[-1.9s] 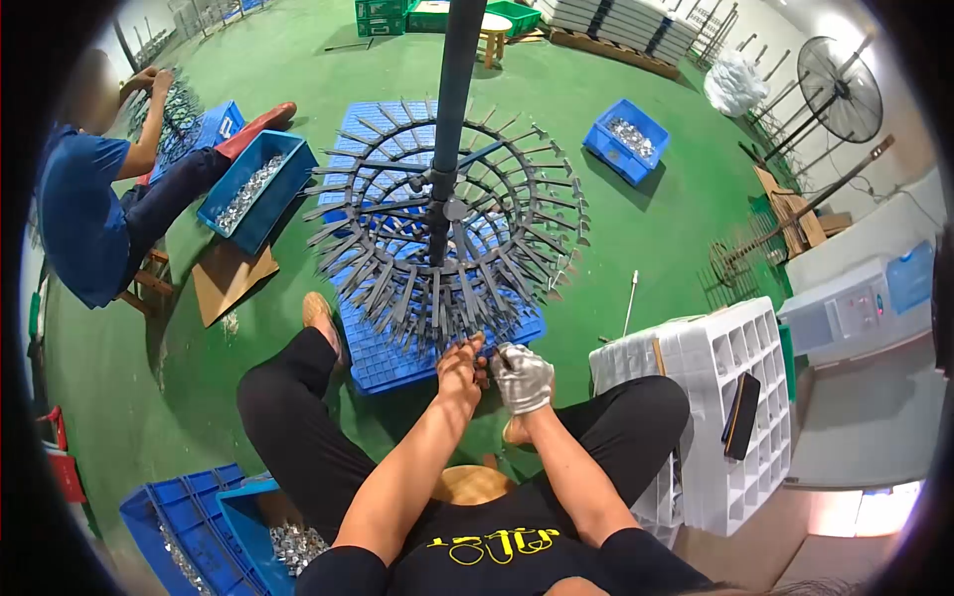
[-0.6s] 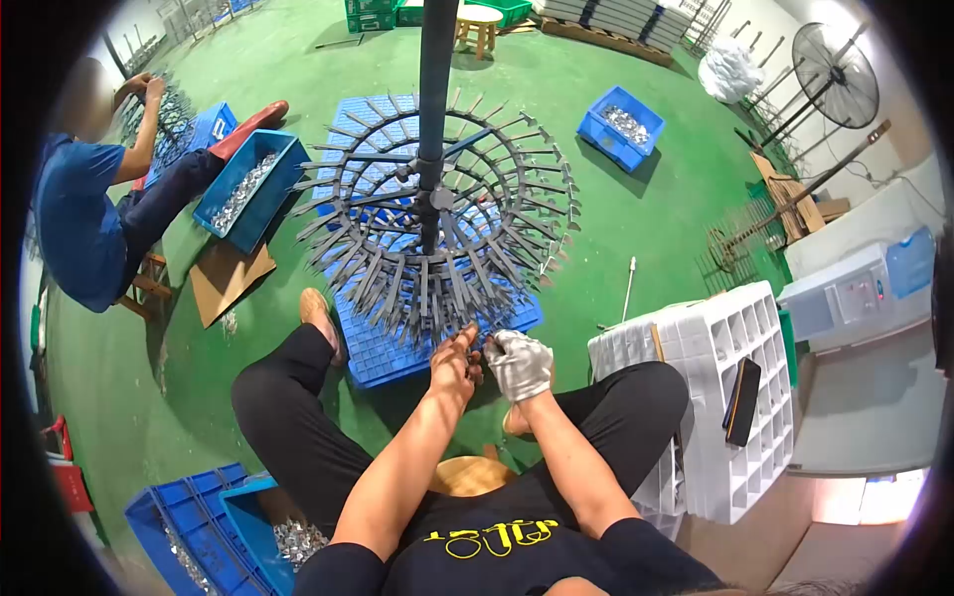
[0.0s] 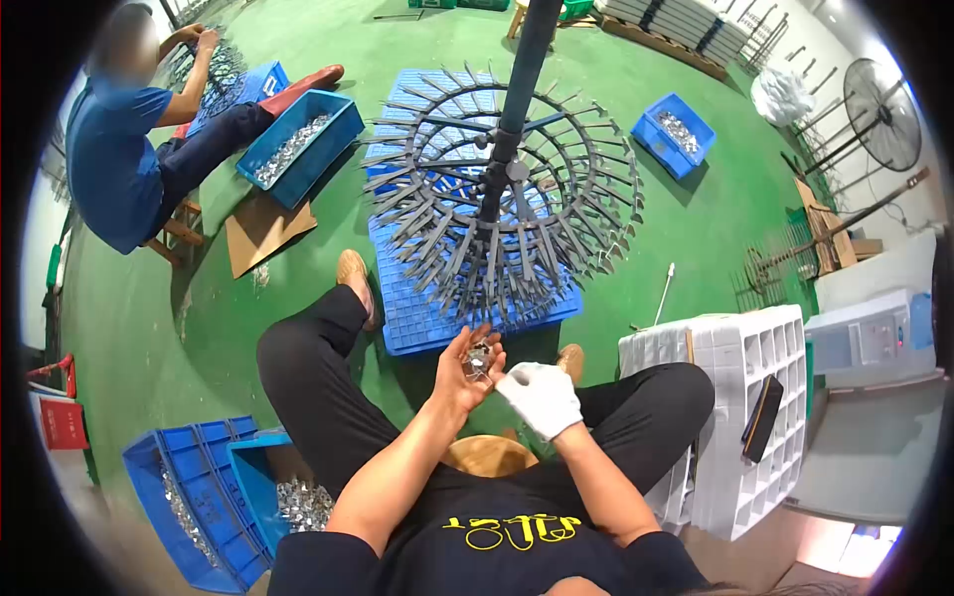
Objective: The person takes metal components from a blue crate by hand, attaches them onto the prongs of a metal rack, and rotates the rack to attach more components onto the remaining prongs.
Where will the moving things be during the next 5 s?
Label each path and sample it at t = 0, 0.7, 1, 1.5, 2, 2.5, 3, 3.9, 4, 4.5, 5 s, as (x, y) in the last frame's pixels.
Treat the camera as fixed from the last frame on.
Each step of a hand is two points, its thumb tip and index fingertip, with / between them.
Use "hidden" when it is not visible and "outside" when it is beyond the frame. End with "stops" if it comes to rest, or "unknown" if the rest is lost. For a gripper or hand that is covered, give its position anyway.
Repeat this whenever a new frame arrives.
handful of small silver metal components: (477, 362) (471, 381) hidden hidden hidden (486, 335) (481, 345) (458, 375) (457, 379) (457, 390) (457, 364)
small silver metal component: hidden (492, 366) (499, 359) (518, 335) (518, 332) (515, 329) (517, 329) hidden hidden hidden hidden
left hand: (464, 328)/(484, 328) (483, 361)/(488, 363) (495, 353)/(491, 355) (502, 311)/(500, 311) (500, 308)/(496, 309) (503, 307)/(493, 311) (487, 309)/(493, 316) (465, 347)/(476, 348) (465, 351)/(477, 351) (467, 356)/(480, 360) (474, 339)/(475, 344)
right hand: (502, 382)/(512, 385) (494, 371)/(497, 379) (505, 361)/(512, 359) (520, 336)/(526, 340) (516, 327)/(526, 339) (511, 327)/(521, 333) (516, 328)/(522, 331) (481, 379)/(473, 367) (480, 378)/(471, 369) (473, 384)/(474, 382) (484, 352)/(494, 353)

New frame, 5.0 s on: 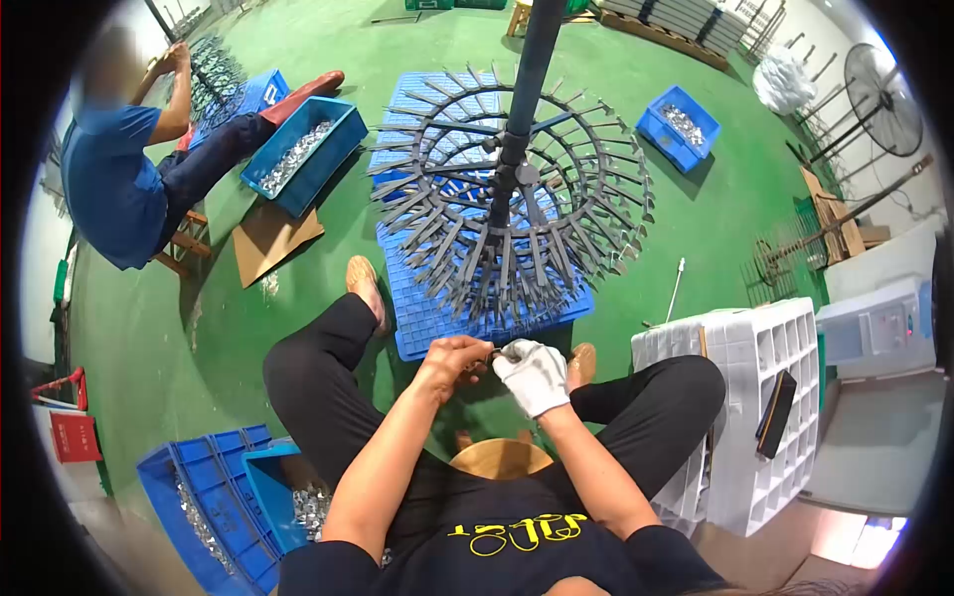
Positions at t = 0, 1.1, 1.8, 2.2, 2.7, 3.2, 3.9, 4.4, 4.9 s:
handful of small silver metal components: (471, 370) hidden hidden (466, 396) (499, 402) (509, 418) (554, 347) (561, 328) (561, 325)
small silver metal component: (495, 355) (505, 333) (508, 328) hidden hidden hidden hidden hidden hidden
small silver metal component: hidden hidden hidden hidden hidden (578, 375) (613, 311) (599, 306) (595, 306)
left hand: (488, 344)/(488, 349) (495, 312)/(484, 308) (490, 308)/(486, 313) (456, 345)/(488, 364) (511, 360)/(528, 377) (539, 388)/(537, 395) (567, 303)/(555, 308) (565, 286)/(551, 295) (566, 286)/(551, 297)
right hand: (497, 357)/(508, 357) (499, 334)/(510, 339) (502, 331)/(510, 333) (498, 376)/(497, 369) (530, 388)/(529, 386) (555, 382)/(558, 384) (604, 312)/(608, 311) (594, 302)/(597, 301) (591, 303)/(594, 296)

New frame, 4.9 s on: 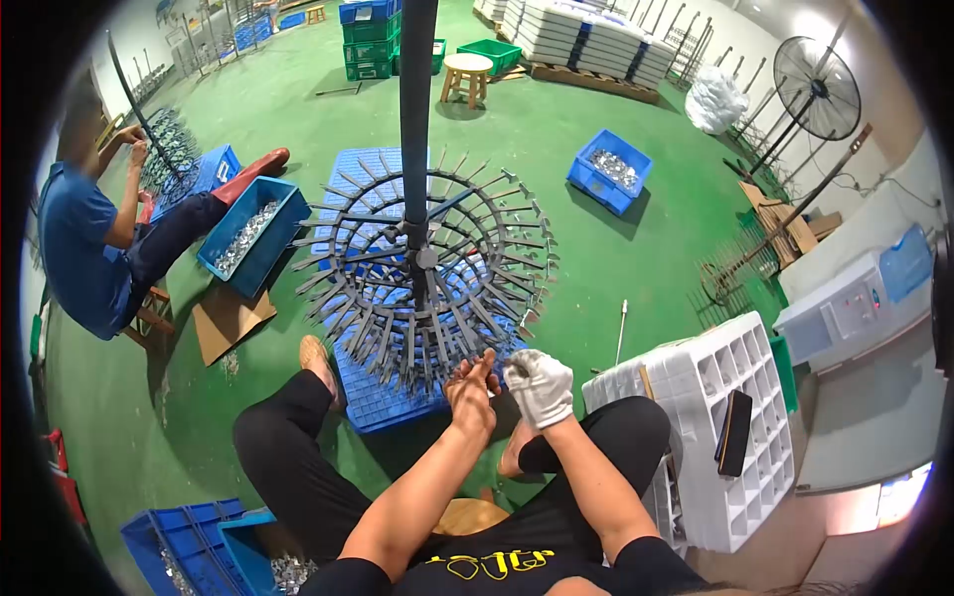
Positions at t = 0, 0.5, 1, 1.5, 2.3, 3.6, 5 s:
left hand: (489, 352)/(476, 364) (489, 352)/(476, 365) (487, 354)/(476, 364) (488, 352)/(479, 365) (487, 352)/(480, 363) (488, 396)/(494, 399) (472, 363)/(456, 378)
right hand: (511, 366)/(514, 359) (513, 365)/(514, 360) (513, 363)/(514, 358) (511, 364)/(515, 360) (509, 366)/(513, 360) (511, 398)/(512, 393) (489, 380)/(498, 384)

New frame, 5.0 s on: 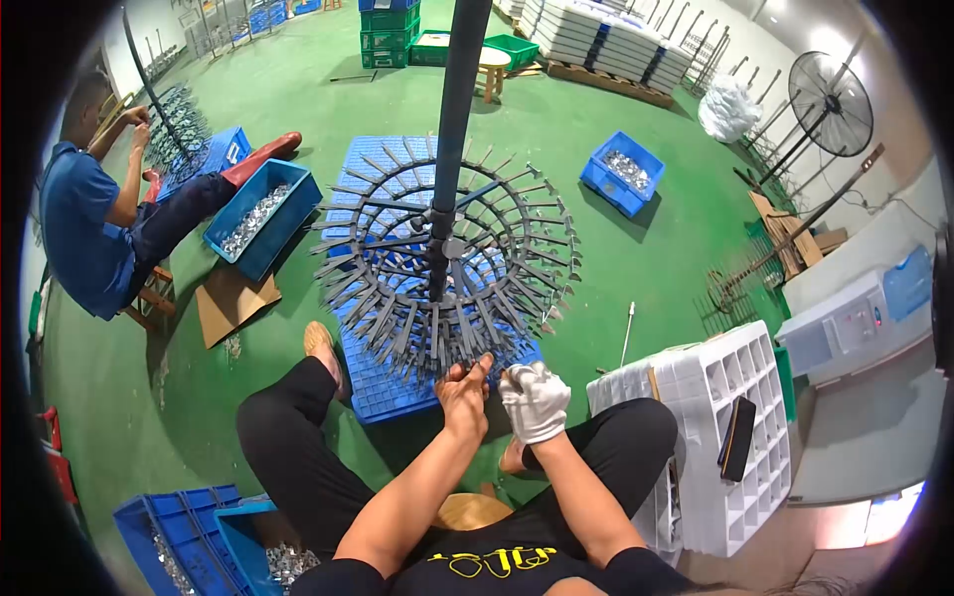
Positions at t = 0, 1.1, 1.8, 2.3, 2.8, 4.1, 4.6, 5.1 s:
handful of small silver metal components: hidden (469, 421) (458, 432) (450, 435) hidden hidden hidden hidden
small silver metal component: hidden hidden hidden (473, 416) (477, 422) (484, 392) stops
left hand: (488, 357)/(471, 371) (447, 382)/(474, 391) (449, 403)/(467, 407) (453, 403)/(463, 408) (468, 425)/(471, 418) (466, 367)/(457, 369) stops
right hand: (506, 375)/(514, 379) (509, 390)/(514, 390) (474, 439)/(467, 426) (480, 416)/(481, 408) (477, 424)/(471, 431) (484, 392)/(492, 397) (484, 390)/(490, 393) (480, 391)/(486, 392)

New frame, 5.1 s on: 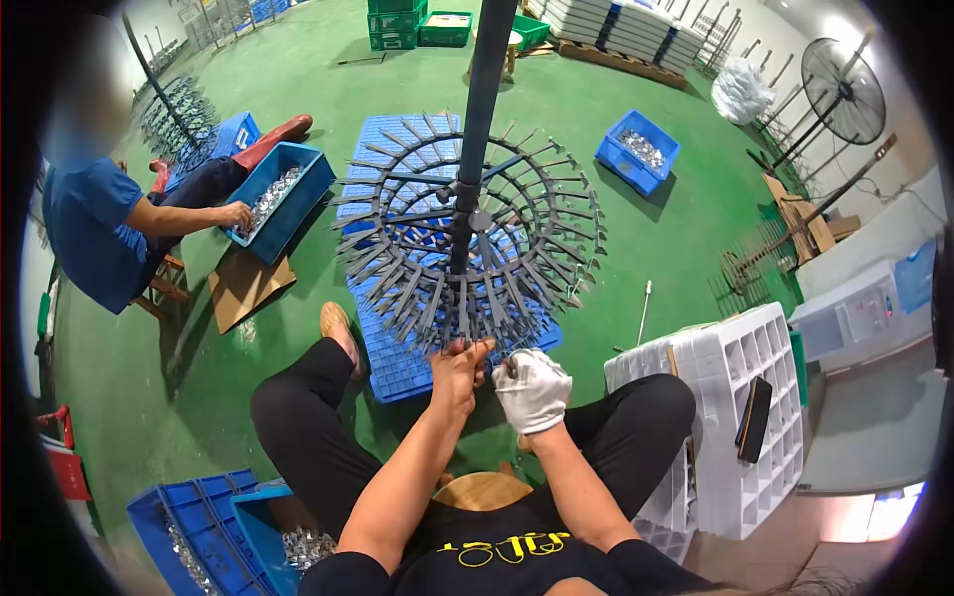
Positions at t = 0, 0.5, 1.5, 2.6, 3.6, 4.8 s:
small silver metal component: hidden hidden hidden hidden (463, 391) (479, 373)
left hand: (488, 341)/(482, 344) (486, 342)/(482, 342) (488, 342)/(485, 343) (450, 383)/(471, 386) (454, 386)/(457, 387) (468, 338)/(441, 354)
right hand: (505, 366)/(512, 367) (504, 362)/(512, 368) (504, 360)/(513, 364) (477, 414)/(477, 403) (475, 401)/(483, 399) (479, 374)/(486, 379)

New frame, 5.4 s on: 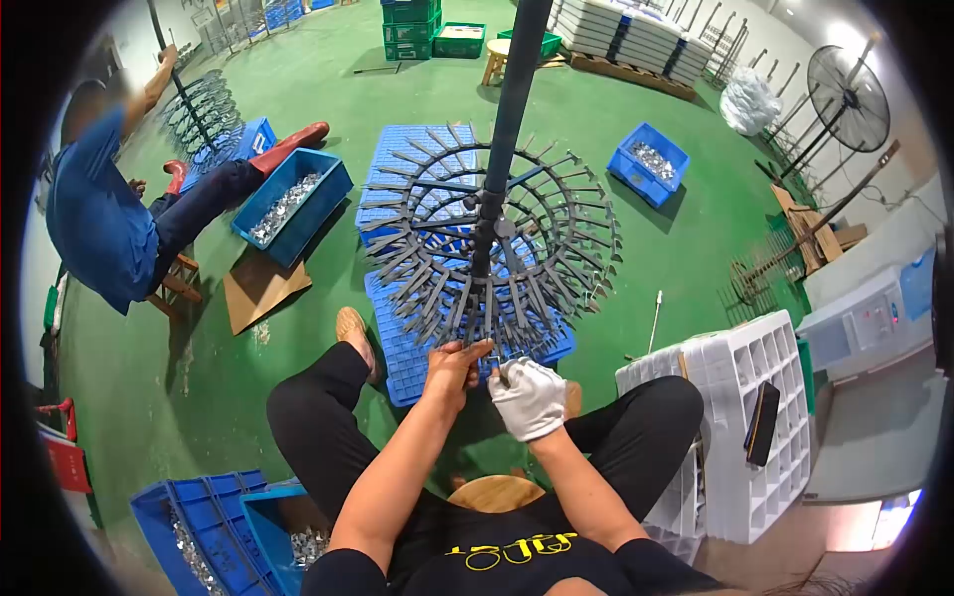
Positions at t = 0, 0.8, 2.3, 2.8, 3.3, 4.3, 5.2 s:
handful of small silver metal components: hidden (512, 432) (553, 370) hidden hidden (535, 409) (533, 373)
left hand: (487, 341)/(471, 351) (492, 387)/(539, 398) (561, 319)/(557, 330) (560, 311)/(555, 322) (556, 311)/(547, 323) (513, 362)/(552, 368) (545, 330)/(534, 340)
right hand: (498, 371)/(507, 379) (538, 431)/(540, 423) (601, 337)/(604, 333) (586, 328)/(590, 325) (587, 326)/(590, 320) (576, 379)/(575, 375) (572, 347)/(575, 348)

